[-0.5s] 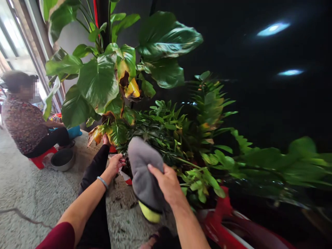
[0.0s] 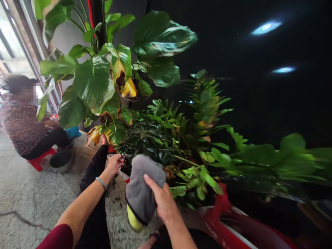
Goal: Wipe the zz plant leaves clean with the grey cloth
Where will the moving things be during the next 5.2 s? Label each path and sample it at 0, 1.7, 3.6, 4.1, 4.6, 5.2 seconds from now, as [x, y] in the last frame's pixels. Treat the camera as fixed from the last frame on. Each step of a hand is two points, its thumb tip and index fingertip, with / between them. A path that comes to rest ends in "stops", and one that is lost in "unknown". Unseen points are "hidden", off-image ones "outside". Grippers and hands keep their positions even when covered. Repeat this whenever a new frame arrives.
grey and yellow cloth: [142, 190] hidden [150, 215] [139, 216] [130, 212] [112, 157]
left hand: [121, 155]/[120, 156] [143, 184]/[141, 180] [135, 175]/[136, 170] [126, 182]/[126, 177] [129, 192]/[134, 189] [114, 152]/[110, 140]

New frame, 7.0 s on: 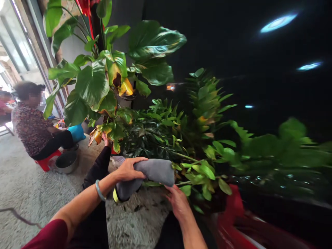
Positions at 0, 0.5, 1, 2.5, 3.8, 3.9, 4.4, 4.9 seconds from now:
grey and yellow cloth: [144, 173] [143, 176] [143, 166] [124, 137] [118, 172] [117, 175] [141, 165] [151, 163]
left hand: [145, 175]/[149, 160] [148, 177]/[152, 164] [145, 169]/[148, 155] [125, 139]/[121, 128] unknown

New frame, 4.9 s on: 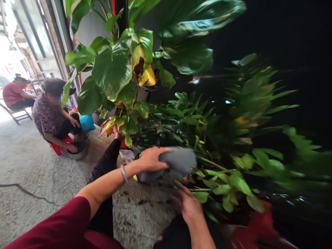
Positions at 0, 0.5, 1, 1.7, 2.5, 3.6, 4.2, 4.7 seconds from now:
grey and yellow cloth: [168, 162] [168, 151] [161, 167] [176, 139] [150, 177] [124, 164] [135, 167] [151, 150]
left hand: [170, 165]/[172, 150] [168, 159]/[171, 142] [165, 169]/[168, 154] [173, 153]/[172, 135] [153, 177]/[159, 162] [129, 158]/[128, 148] [139, 155]/[136, 149] [156, 148]/[152, 134]
right hand: [175, 187]/[176, 184] [177, 189]/[177, 185] [176, 193]/[178, 187] [180, 192]/[180, 185] [177, 189]/[177, 182] [176, 186]/[175, 180] [178, 186]/[178, 180] [180, 187]/[179, 181]

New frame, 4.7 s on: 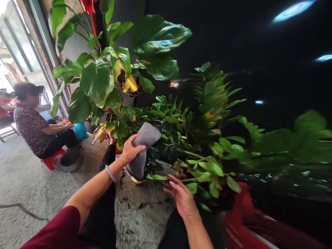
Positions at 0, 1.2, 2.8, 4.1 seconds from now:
grey and yellow cloth: [141, 151] [150, 162] hidden [145, 152]
left hand: [145, 148]/[140, 136] [154, 162]/[155, 149] unknown

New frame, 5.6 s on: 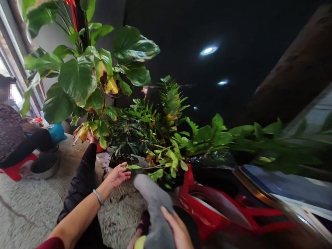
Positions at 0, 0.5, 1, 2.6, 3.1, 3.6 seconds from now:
grey and yellow cloth: [157, 214] [159, 197] [161, 182] [130, 144] [122, 140] [139, 155]
left hand: [127, 169]/[126, 163] [128, 171]/[128, 167] [128, 172]/[127, 167] [121, 167]/[121, 158] unknown

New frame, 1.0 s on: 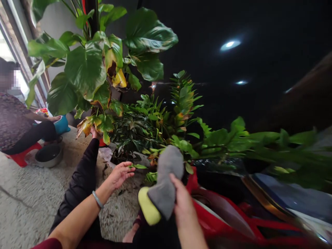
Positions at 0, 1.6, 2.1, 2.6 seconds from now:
grey and yellow cloth: [165, 184] [135, 142] [127, 137] [144, 154]
left hand: [130, 170]/[130, 164] [123, 164]/[124, 154] unknown
right hand: [167, 173]/[162, 172] [137, 143]/[138, 144] [126, 138]/[129, 137] [142, 147]/[145, 143]

